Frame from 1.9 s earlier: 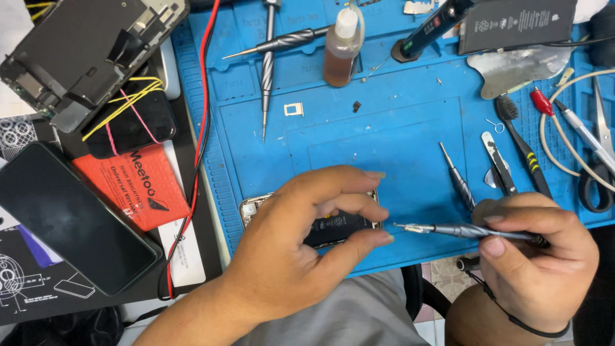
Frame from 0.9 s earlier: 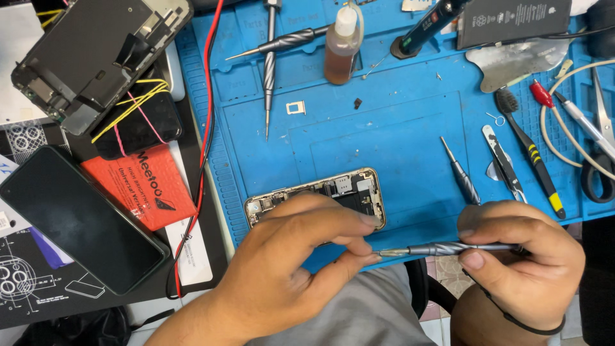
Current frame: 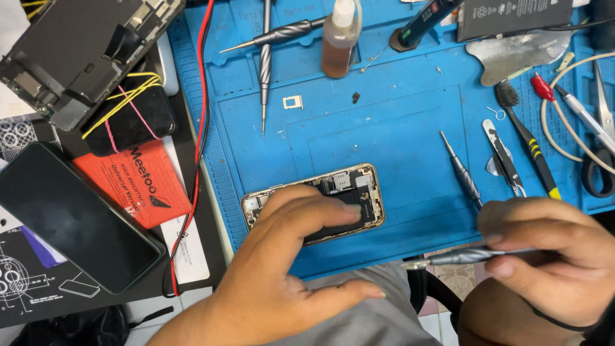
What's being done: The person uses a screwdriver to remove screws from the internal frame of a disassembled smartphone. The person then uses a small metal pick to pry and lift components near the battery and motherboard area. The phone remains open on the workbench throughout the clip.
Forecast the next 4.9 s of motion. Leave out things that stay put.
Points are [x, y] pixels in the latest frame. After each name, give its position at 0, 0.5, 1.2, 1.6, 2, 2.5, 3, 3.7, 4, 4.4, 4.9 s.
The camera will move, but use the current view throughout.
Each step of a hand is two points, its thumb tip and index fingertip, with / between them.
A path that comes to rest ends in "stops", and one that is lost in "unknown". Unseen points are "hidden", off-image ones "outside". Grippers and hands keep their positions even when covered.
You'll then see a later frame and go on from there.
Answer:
grey spiral-grip precision screwdriver with black cap: [466, 256] [504, 147] [559, 196] [576, 201] [584, 203] [465, 176] [424, 167] [411, 164] [400, 162] [412, 162] [411, 160]
left hand: [371, 293]/[349, 217] [375, 269]/[362, 199] [371, 241]/[376, 231] [371, 243]/[377, 236] [364, 237]/[377, 234] [367, 238]/[375, 212] [364, 243]/[373, 212] [358, 238]/[367, 206] stops
right hand: [497, 265]/[505, 241] [516, 172]/[534, 157] [582, 205]/[582, 201] [596, 210]/[596, 204] outside [488, 202]/[495, 169] [440, 192]/[440, 166] [416, 193]/[423, 157] [419, 185]/[413, 159] [432, 187]/[429, 160] [430, 186]/[430, 161]

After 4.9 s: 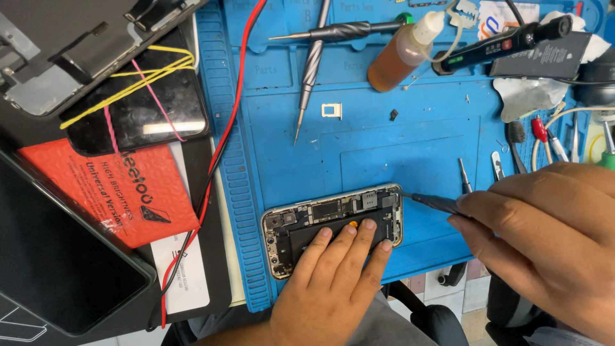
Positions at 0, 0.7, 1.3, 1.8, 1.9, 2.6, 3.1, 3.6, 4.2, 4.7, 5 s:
grey spiral-grip precision screwdriver with black cap: [444, 204] [433, 203] [472, 207] [487, 236] [479, 245] [457, 262] [455, 298] [442, 294] [506, 213] [492, 205] [477, 207]
left hand: [372, 277]/[383, 240] [372, 277]/[384, 240] [374, 286]/[382, 243] [386, 285]/[382, 263] [403, 292]/[402, 253] [407, 302]/[414, 275] outside/[401, 327] outside/[373, 288] [400, 285]/[404, 189] [386, 282]/[401, 194] [381, 282]/[390, 198]
right hand: [463, 234]/[469, 210] [451, 246]/[451, 198] [507, 243]/[509, 214] [523, 240]/[523, 227] [514, 246]/[512, 237] [490, 257]/[489, 249] [490, 306]/[494, 286] [472, 294]/[469, 277] [531, 229]/[544, 212] [505, 222]/[524, 203] [492, 227]/[509, 205]

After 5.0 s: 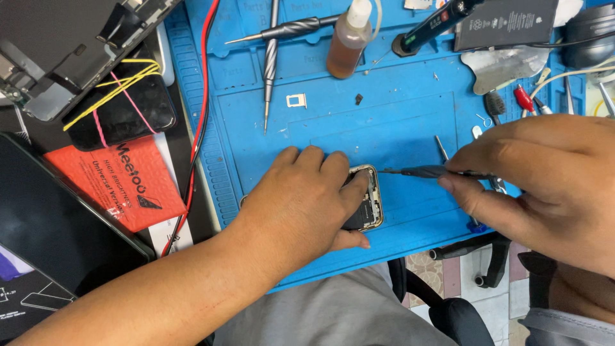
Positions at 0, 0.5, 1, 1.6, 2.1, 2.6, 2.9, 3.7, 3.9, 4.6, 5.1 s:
grey spiral-grip precision screwdriver with black cap: [430, 172] [421, 172] [418, 171] [403, 176] [402, 169] [402, 166] [401, 168] [397, 168] [403, 172] [460, 110] [482, 171]
left hand: [358, 253]/[360, 177] [364, 250]/[352, 173] [368, 248]/[348, 178] [368, 243]/[355, 169] [367, 239]/[353, 173] [368, 242]/[362, 169] [367, 243]/[358, 172] [367, 243]/[361, 172] [366, 240]/[362, 171] [374, 245]/[363, 170] [366, 223]/[368, 157]
right hand: [447, 188]/[457, 166] [437, 186]/[450, 166] [434, 183]/[445, 165] [425, 208]/[434, 185] [428, 193]/[426, 166] [415, 186]/[443, 168] [422, 185]/[444, 167] [419, 183]/[443, 177] [424, 199]/[433, 176] [457, 119]/[480, 107] [487, 183]/[510, 167]

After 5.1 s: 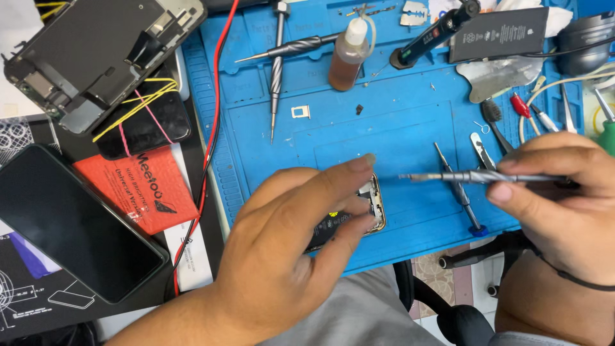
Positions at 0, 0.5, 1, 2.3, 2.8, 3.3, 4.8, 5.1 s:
grey spiral-grip precision screwdriver with black cap: [480, 177] [471, 227] [459, 232] [461, 182] [407, 172] [383, 175] [439, 151] [459, 105]
left hand: [365, 225]/[362, 164] [391, 257]/[387, 170] [391, 254]/[384, 164] [364, 258]/[355, 184] [366, 263]/[357, 183] [368, 261]/[356, 181] [366, 257]/[355, 182] [350, 235]/[336, 180]
right hand: [486, 188]/[507, 172] [489, 235]/[499, 209] [482, 243]/[492, 218] [478, 218]/[484, 183] [417, 184]/[425, 166] [412, 199]/[400, 177] [447, 166]/[460, 141] [468, 115]/[492, 102]

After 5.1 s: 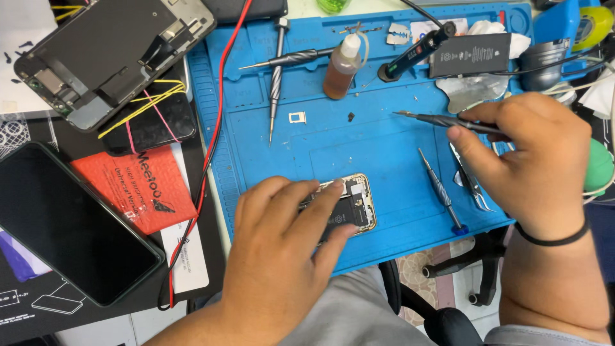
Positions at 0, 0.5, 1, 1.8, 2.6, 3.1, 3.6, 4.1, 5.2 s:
grey spiral-grip precision screwdriver with black cap: [444, 121] [447, 167] [428, 202] [424, 211] [467, 208] [434, 220] [414, 228] [406, 228] [395, 228]
left hand: [349, 237]/[337, 185] [351, 215]/[310, 134] [368, 231]/[316, 140] [364, 234]/[317, 147] [349, 222]/[335, 144] [365, 199]/[347, 172] stops
right hand: [452, 130]/[472, 118] [465, 173]/[464, 155] [451, 202]/[443, 193] [449, 212]/[443, 202] [489, 233]/[492, 200] [452, 240]/[455, 216] [430, 245]/[428, 226] [423, 244]/[422, 223] [431, 259]/[425, 235]

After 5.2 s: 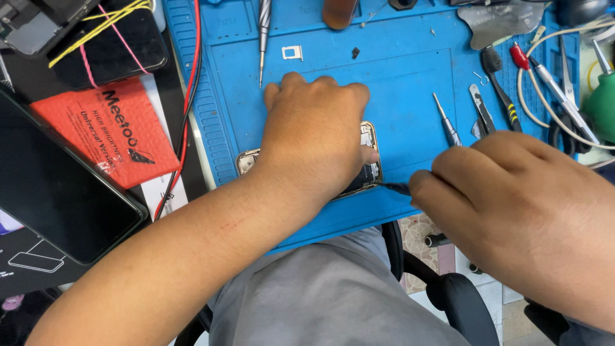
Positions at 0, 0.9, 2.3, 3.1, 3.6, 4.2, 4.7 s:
grey spiral-grip precision screwdriver with black cap: [403, 188] [402, 188] [432, 114] [431, 177] [424, 184] [422, 188] [424, 182]
left hand: [371, 158]/[352, 122] [373, 158]/[354, 128] [297, 150]/[297, 130] [366, 216]/[367, 122] [369, 218]/[371, 129] [366, 216]/[351, 100] [368, 204]/[344, 80]
right hand: [443, 223]/[438, 196] [447, 222]/[429, 190] [446, 124]/[470, 106] [461, 172]/[457, 165] [456, 179]/[453, 173] [453, 189]/[453, 175] [452, 185]/[456, 171]

